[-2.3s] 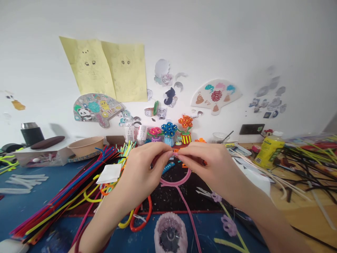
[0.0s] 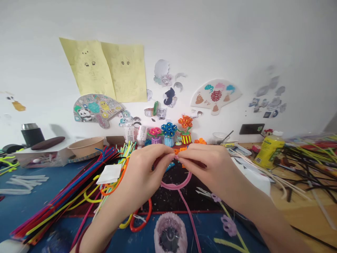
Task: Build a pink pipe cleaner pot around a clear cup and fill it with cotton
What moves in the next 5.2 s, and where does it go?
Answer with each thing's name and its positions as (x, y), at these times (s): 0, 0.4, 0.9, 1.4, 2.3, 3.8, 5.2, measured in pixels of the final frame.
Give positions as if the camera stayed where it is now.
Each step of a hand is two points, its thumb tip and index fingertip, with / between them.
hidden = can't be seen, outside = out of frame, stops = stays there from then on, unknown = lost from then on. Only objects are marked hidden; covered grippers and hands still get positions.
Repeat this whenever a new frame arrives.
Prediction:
pink pipe cleaner ring: (175, 171) (173, 167) (173, 165) (172, 167) (171, 167) (169, 167) (177, 159)
left hand: (174, 156)/(177, 160) (174, 154)/(176, 158) (173, 157)/(174, 160) (175, 158)/(177, 161) (174, 158)/(175, 160) (172, 154)/(172, 162) (168, 155)/(159, 173)
right hand: (180, 158)/(180, 169) (180, 155)/(177, 160) (189, 157)/(183, 167) (191, 160)/(182, 165) (189, 162)/(182, 166) (176, 157)/(172, 160) (186, 147)/(183, 155)

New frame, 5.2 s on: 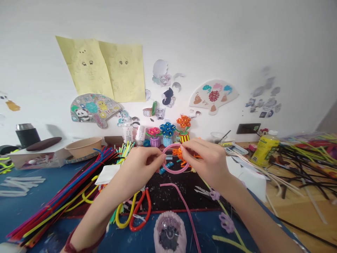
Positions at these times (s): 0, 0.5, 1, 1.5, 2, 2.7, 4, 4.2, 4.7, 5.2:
pink pipe cleaner ring: (176, 159) (170, 170) (169, 167) (167, 172) (167, 175) (169, 172) (166, 161) (169, 166) stops
left hand: (167, 154)/(158, 173) (167, 155)/(169, 157) (166, 155)/(169, 157) (168, 156)/(169, 160) (170, 159)/(172, 163) (169, 158)/(173, 162) (163, 151)/(160, 163) (165, 154)/(162, 165) (167, 156)/(163, 166) (169, 152)/(173, 153)
right hand: (185, 146)/(182, 154) (177, 156)/(175, 162) (173, 155)/(174, 153) (173, 155)/(177, 165) (174, 159)/(179, 169) (170, 163)/(174, 165) (181, 146)/(179, 156) (177, 155)/(177, 161) (181, 161)/(182, 169) (182, 161)/(180, 168)

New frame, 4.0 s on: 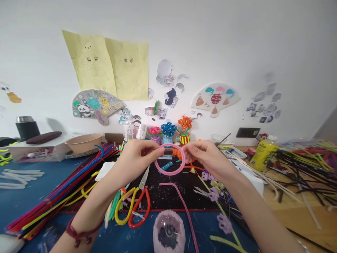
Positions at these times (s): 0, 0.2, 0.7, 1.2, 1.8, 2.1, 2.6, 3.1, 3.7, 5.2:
pink pipe cleaner ring: (170, 160) (172, 164) (172, 168) (172, 166) (172, 165) (169, 166) (170, 170) (170, 172) (167, 170) (173, 160)
left hand: (166, 149)/(162, 161) (168, 152)/(164, 164) (171, 155)/(165, 164) (173, 151)/(177, 152) (172, 149)/(176, 152) (170, 149)/(173, 154) (173, 151)/(177, 157) (174, 152)/(178, 156) (173, 151)/(176, 157) (173, 149)/(175, 147)
right hand: (185, 145)/(181, 156) (181, 154)/(180, 160) (185, 160)/(185, 168) (186, 159)/(184, 167) (183, 156)/(181, 160) (185, 150)/(179, 163) (185, 156)/(183, 169) (183, 159)/(181, 167) (181, 162)/(180, 165) (179, 153)/(177, 153)

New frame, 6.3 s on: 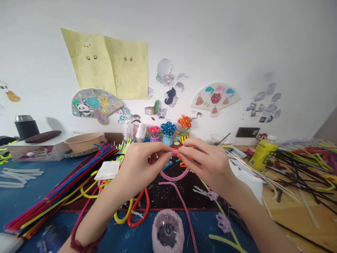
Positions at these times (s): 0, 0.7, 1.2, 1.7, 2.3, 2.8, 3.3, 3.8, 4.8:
right hand: (182, 153)/(178, 155) (183, 151)/(180, 152) (183, 150)/(180, 153) (183, 152)/(179, 156) (179, 150)/(175, 159) (179, 150)/(179, 161) (177, 153)/(176, 153) (182, 153)/(179, 159) (183, 153)/(182, 161)

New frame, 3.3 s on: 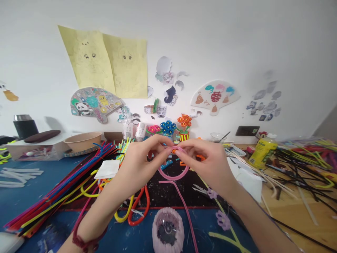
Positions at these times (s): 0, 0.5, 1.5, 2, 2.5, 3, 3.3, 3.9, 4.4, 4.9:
left hand: (171, 150)/(173, 149) (173, 152)/(173, 154) (173, 153)/(175, 153) (173, 152)/(173, 152) (175, 153)/(174, 157) (174, 152)/(173, 152) (175, 151)/(172, 152) (171, 149)/(170, 151) (172, 150)/(172, 151) (172, 150)/(173, 154)
right hand: (177, 152)/(176, 152) (182, 152)/(179, 158) (183, 152)/(181, 160) (182, 151)/(180, 153) (184, 156)/(183, 164) (183, 151)/(184, 152) (182, 150)/(183, 154) (186, 141)/(183, 149) (177, 152)/(177, 156) (182, 150)/(175, 150)

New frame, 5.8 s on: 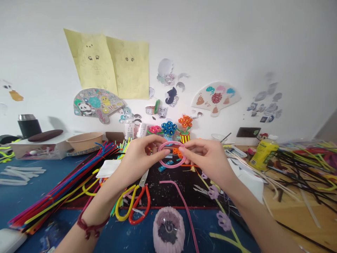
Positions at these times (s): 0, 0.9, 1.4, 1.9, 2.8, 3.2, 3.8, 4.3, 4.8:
pink pipe cleaner ring: (172, 155) (171, 161) (171, 151) (174, 152) (177, 157) (178, 157) (176, 156) (175, 160) (176, 162)
left hand: (171, 150)/(169, 147) (170, 151)/(164, 157) (166, 146)/(164, 151) (168, 146)/(164, 155) (172, 151)/(177, 148) (172, 151)/(178, 149) (172, 148)/(172, 148) (174, 149)/(172, 153) (174, 149)/(171, 153)
right hand: (179, 150)/(179, 151) (177, 153)/(173, 158) (178, 152)/(179, 154) (181, 147)/(181, 157) (180, 147)/(177, 146) (182, 146)/(179, 148) (179, 149)/(177, 144) (180, 149)/(175, 151) (181, 152)/(177, 156)

